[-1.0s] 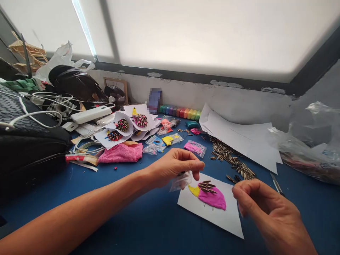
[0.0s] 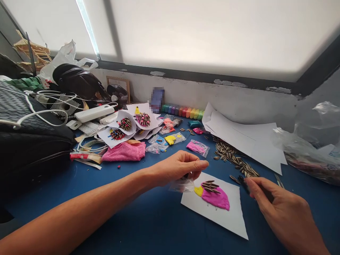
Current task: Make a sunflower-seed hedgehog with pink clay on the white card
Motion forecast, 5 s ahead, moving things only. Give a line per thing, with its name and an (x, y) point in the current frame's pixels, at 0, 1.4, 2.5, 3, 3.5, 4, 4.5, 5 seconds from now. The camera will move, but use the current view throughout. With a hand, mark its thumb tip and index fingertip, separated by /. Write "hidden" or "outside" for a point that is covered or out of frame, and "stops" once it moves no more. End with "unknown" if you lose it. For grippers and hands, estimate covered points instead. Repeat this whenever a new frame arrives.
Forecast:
clear bag of black clay: (182, 185) (194, 214) hidden (177, 201) stops
left hand: (213, 166)/(198, 179) (230, 202)/(214, 212) (187, 192)/(191, 185) stops
right hand: (245, 181)/(243, 181) (220, 210)/(215, 200) (200, 189)/(202, 192) (201, 188)/(201, 189) (198, 187)/(198, 189) (203, 190)/(199, 188) (213, 194)/(198, 188) (212, 194)/(198, 186)

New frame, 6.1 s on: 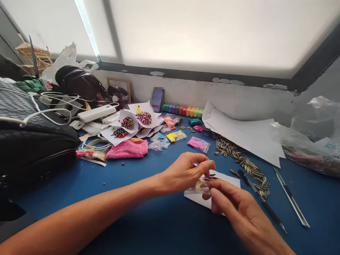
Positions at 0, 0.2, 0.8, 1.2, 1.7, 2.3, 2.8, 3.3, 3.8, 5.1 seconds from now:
clear bag of black clay: (198, 187) (199, 192) (222, 177) (222, 176) (220, 181) (218, 178) (218, 176) (217, 178) (224, 165) (232, 163)
clear bag of yellow clay: (176, 136) (176, 136) (176, 136) (176, 136) (176, 136) (176, 136) (176, 136) (176, 136) (179, 135) (184, 142)
left hand: (217, 163)/(214, 176) (220, 163)/(219, 180) (224, 161)/(210, 169) (232, 171)/(213, 169) (222, 167)/(202, 174) (226, 179)/(210, 175) (223, 174)/(209, 173) (218, 175)/(209, 178) (180, 146)/(182, 140) (179, 148)/(179, 140)
right hand: (209, 185)/(205, 201) (212, 187)/(209, 206) (241, 171)/(242, 193) (229, 178)/(227, 196) (234, 176)/(228, 196) (233, 175)/(227, 194) (233, 174)/(229, 190) (230, 176)/(235, 199) (242, 169)/(233, 167) (245, 166)/(239, 164)

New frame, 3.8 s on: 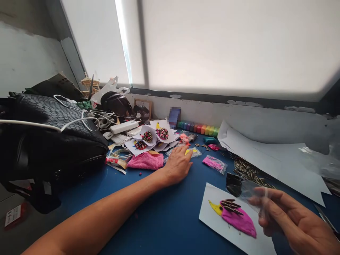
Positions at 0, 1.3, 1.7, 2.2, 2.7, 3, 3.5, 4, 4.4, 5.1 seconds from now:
clear bag of black clay: (243, 188) (251, 187) (251, 188) (252, 189) (258, 191) (252, 186) (250, 188) (248, 190) hidden hidden
clear bag of red clay: (183, 143) (183, 143) (183, 143) (192, 142) (203, 140) (209, 165) (235, 186) (239, 188) (247, 192) (246, 198)
clear bag of yellow clay: (193, 152) (199, 159) (202, 161) stops
left hand: (194, 164)/(196, 157) (193, 165)/(193, 157) (193, 157)/(192, 149) unknown
right hand: (264, 195)/(254, 193) (267, 193)/(261, 190) (267, 192)/(263, 193) (268, 191)/(266, 194) (266, 190)/(263, 189) (261, 190)/(258, 183) (253, 190)/(246, 191) (240, 212)/(234, 205) (249, 204)/(245, 205) (245, 209)/(242, 215)

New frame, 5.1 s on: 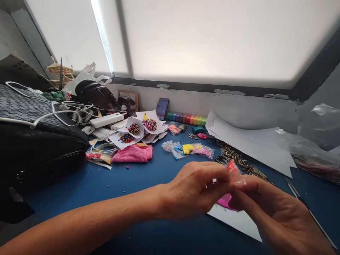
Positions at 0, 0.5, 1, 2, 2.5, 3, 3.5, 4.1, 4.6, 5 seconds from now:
clear bag of red clay: (234, 174) (229, 175) (221, 182) (222, 176) (222, 176) (221, 177) (225, 178) (223, 175) (222, 176) (220, 177)
left hand: (235, 186)/(225, 195) (242, 204)/(234, 211) (231, 165)/(217, 180) (233, 176)/(221, 172) (234, 186)/(223, 187) (227, 187)/(221, 187) (227, 184)/(223, 189) (221, 181)/(223, 184) (222, 181)/(221, 185) (223, 186)/(217, 189)
right hand: (232, 186)/(229, 192) (234, 187)/(230, 187) (234, 180)/(242, 193) (221, 189)/(214, 184) (218, 191)/(213, 185) (217, 193)/(210, 187) (217, 194)/(211, 192) (216, 190)/(215, 189) (220, 190)/(214, 181) (238, 186)/(219, 181)

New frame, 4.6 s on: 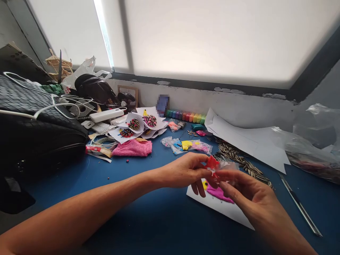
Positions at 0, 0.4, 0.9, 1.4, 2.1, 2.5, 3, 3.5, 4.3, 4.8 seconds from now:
clear bag of red clay: (219, 168) (217, 168) (217, 168) (215, 163) (179, 145) stops
tiny red clay piece: hidden hidden hidden (231, 172) (235, 173) (222, 178) (223, 178) hidden hidden hidden
left hand: (219, 173)/(218, 177) (220, 177)/(214, 180) (227, 183)/(215, 187) (225, 171)/(211, 176) (182, 146)/(179, 141) (212, 169)/(213, 175) (229, 178)/(214, 180) (231, 174)/(235, 194) (229, 163)/(242, 186) (225, 159)/(242, 188)
right hand: (217, 180)/(212, 174) (234, 177)/(216, 174) (217, 184)/(213, 179) (233, 173)/(231, 172) (239, 167)/(234, 173) (221, 178)/(219, 175) (219, 184)/(216, 170) (223, 179)/(217, 170) (224, 178)/(225, 161) (226, 177)/(228, 162)

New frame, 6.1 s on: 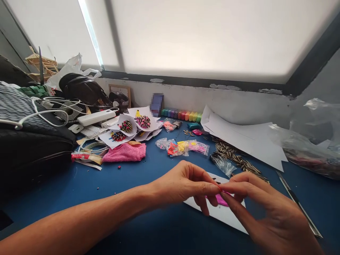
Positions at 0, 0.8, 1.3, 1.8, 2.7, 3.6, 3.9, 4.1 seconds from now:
tiny red clay piece: (220, 189) (225, 185) (227, 183) (219, 185) (206, 187) (191, 180) (192, 179) (195, 179)
left hand: (232, 189)/(222, 198) (210, 182)/(216, 181) (198, 174)/(203, 176) (202, 170)/(205, 174) (188, 169)/(190, 174) stops
right hand: (221, 197)/(214, 186) (249, 182)/(243, 190) (226, 179)/(224, 191) (231, 173)/(231, 198) (205, 188)/(205, 189) (192, 178)/(193, 182) (192, 177)/(194, 182) (195, 177)/(195, 181)

